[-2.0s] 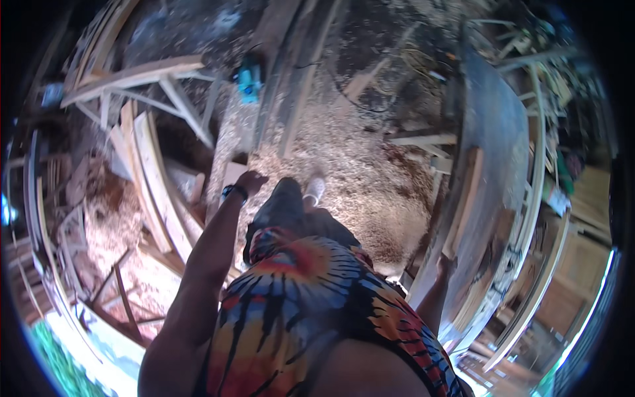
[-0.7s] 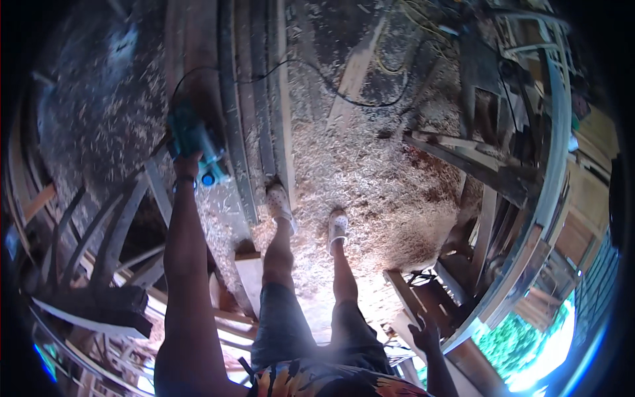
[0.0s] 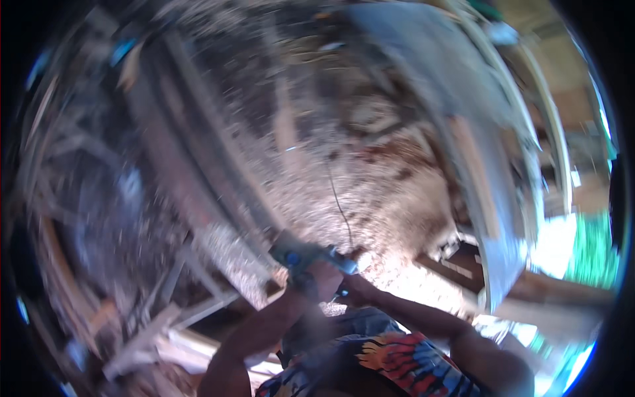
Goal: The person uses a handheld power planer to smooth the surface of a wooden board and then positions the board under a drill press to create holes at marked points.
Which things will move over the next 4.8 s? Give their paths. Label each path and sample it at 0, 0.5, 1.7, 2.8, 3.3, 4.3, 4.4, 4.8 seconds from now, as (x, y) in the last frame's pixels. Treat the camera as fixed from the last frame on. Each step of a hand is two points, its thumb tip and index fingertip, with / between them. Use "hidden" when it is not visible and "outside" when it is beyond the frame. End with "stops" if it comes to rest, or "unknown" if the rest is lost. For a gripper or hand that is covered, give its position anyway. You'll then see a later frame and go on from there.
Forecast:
teal handheld power planer: (310, 260) (331, 245) (290, 315) (372, 201) (361, 177) (359, 167) stops
short wooden board: (476, 177) (476, 177) (214, 334) (315, 89) (316, 71) (320, 69) stops
left hand: (331, 289)/(330, 285) (267, 232)/(259, 218) (194, 336)/(165, 340) (273, 31)/outside (300, 16)/outside (311, 20)/outside (316, 17)/outside outside
right hand: (337, 294)/(335, 267) (347, 277)/(347, 261) (297, 328)/(295, 318) (376, 233)/(371, 224) (364, 231)/(369, 212) (363, 217)/(372, 209) (364, 215)/(372, 208) (362, 211)/(372, 207)

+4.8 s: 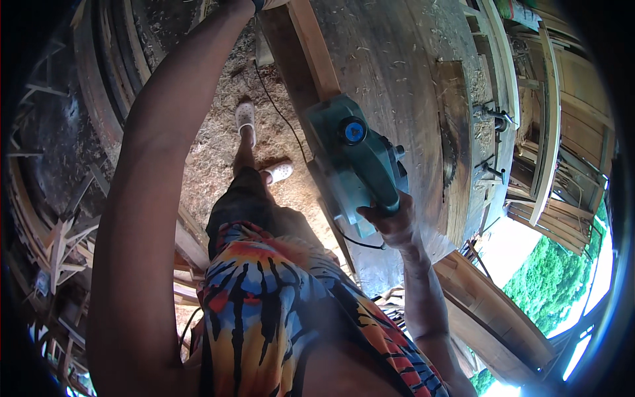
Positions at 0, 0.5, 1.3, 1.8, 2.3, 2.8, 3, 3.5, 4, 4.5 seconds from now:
teal handheld power planer: (357, 162) (313, 169) (323, 148) (314, 111) (314, 109) (311, 104) (307, 90) (284, 31) (327, 29) (389, 233)
short wooden board: (317, 62) (271, 82) (293, 66) (335, 185) (285, 25) (280, 25) (279, 20) (319, 141) (321, 126) (310, 98)
left hand: outside (283, 28)/(262, 10) (311, 30)/(294, 10) (273, 27)/(259, 22) (374, 231)/(376, 220) (362, 208)/(358, 201) (367, 213)/(358, 206) (370, 219)/(359, 213) (342, 229)/(332, 216) (319, 85)/(290, 60)
right hand: (360, 209)/(371, 206) (329, 216)/(340, 206) (332, 180)/(343, 176) (318, 115)/(323, 116) (313, 113)/(319, 113) (318, 118)/(330, 120) (312, 104)/(323, 104) (288, 25)/(280, 24) (341, 39)/(345, 34) (398, 255)/(404, 242)

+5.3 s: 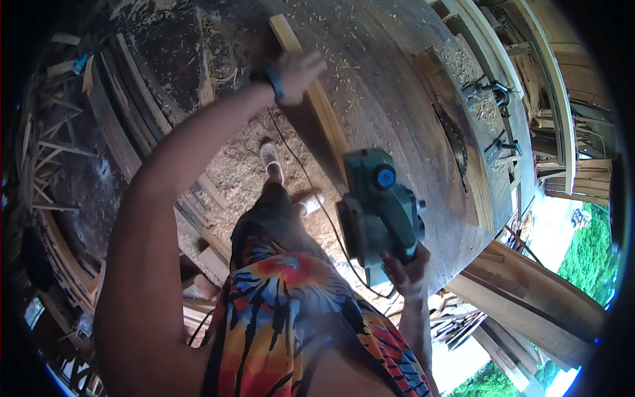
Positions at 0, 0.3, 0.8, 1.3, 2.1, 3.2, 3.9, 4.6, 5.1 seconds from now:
teal handheld power planer: (382, 213) (360, 204) (357, 197) (346, 170) (307, 103) (292, 72) (270, 17) (402, 186) (363, 101)
short wooden board: (319, 104) (315, 100) (309, 98) (300, 81) (280, 39) (346, 158) (327, 124) (308, 93) (225, 93)
left hand: (294, 84)/(316, 65) (290, 38)/(267, 10) (285, 41)/(274, 36) (284, 44)/(270, 40) (270, 24)/(267, 18) (385, 179)/(384, 170) (382, 187)/(383, 179) (329, 92)/(314, 117) (212, 79)/(224, 90)
right hand: (385, 250)/(392, 246) (362, 246)/(370, 232) (362, 239)/(370, 226) (350, 209)/(359, 194) (307, 113)/(319, 103) (285, 68)/(302, 63) (264, 9)/(280, 6) (399, 212)/(410, 216) (368, 118)/(380, 111)

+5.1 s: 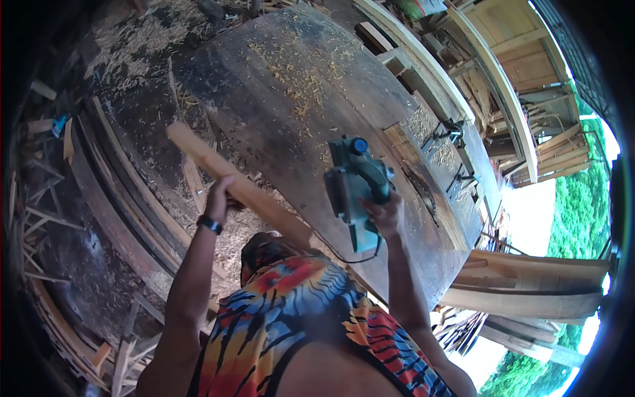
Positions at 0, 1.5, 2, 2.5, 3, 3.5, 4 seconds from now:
teal handheld power planer: (357, 189) (319, 147) (316, 148) (315, 146) (307, 143) (322, 149) (325, 149)
short wooden board: (241, 187) (214, 220) (209, 218) (245, 217) (246, 217) (255, 208) (374, 290)
left hand: (231, 176)/(240, 184) (191, 215)/(207, 222) (189, 211)/(206, 218) (215, 200)/(226, 202) (233, 189)/(245, 190) (209, 196)/(233, 198) (377, 310)/(371, 306)
right hand: (363, 203)/(370, 194) (316, 146)/(325, 144) (317, 147)/(323, 143) (309, 141)/(316, 140) (306, 142)/(315, 138) (325, 153)/(349, 132) (367, 331)/(390, 311)

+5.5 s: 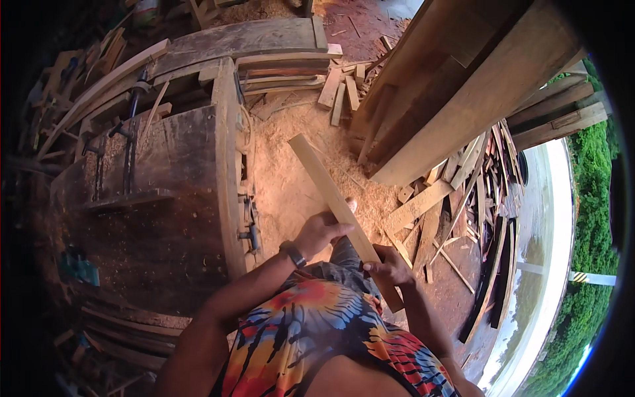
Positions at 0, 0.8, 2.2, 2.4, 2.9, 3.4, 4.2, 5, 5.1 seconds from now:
short wooden board: (346, 220) (406, 6) (377, 17) (380, 3) outside outside (243, 16) (239, 23) (238, 24)
left hand: (350, 227)/(350, 225) (336, 98)/(322, 97) (311, 25)/(299, 34) (315, 32)/(293, 44) (311, 36)/(304, 48) (314, 31)/(299, 45) (292, 44)/(288, 49) (292, 33)/(288, 36) (292, 32)/(289, 35)
right hand: (366, 266)/(363, 257) (394, 39)/(393, 43) (391, 24)/(386, 29) (381, 11)/(380, 16) outside outside outside/(246, 3) (245, 13)/(239, 19) (246, 19)/(240, 25)

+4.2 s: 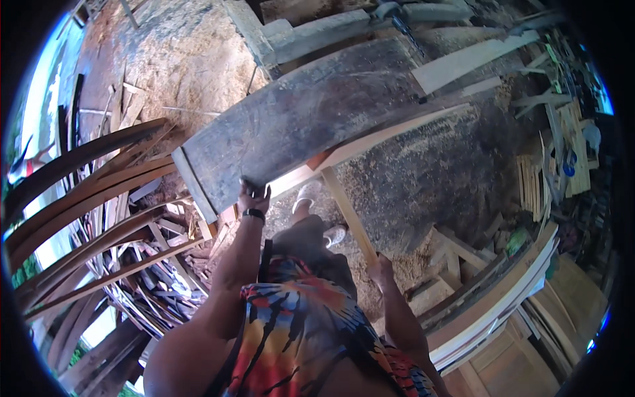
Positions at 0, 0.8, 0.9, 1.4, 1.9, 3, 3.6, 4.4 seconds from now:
short wooden board: (349, 216) (336, 186) (330, 178) (323, 164) (320, 165) (332, 176) (332, 176) hidden
long pale marked wooden beam: (471, 59) (471, 59) (471, 59) (471, 59) (471, 59) (471, 59) (471, 59) (461, 76)
wide dark weathered plank: (322, 107) (312, 103) (307, 103) (305, 111) (309, 113) (349, 93) stops
left hand: (237, 181)/(247, 180) (235, 189)/(246, 192) (235, 190)/(245, 193) (236, 191)/(245, 193) (235, 193)/(243, 194) (294, 175)/(278, 182) (300, 60)/(284, 60) (322, 52)/(312, 63)
right hand: (368, 268)/(369, 257) (349, 222)/(352, 209) (337, 208)/(342, 195) (318, 179)/(325, 172) (313, 175)/(320, 170) (415, 180)/(415, 168) (453, 69)/(466, 69) (463, 43)/(487, 52)

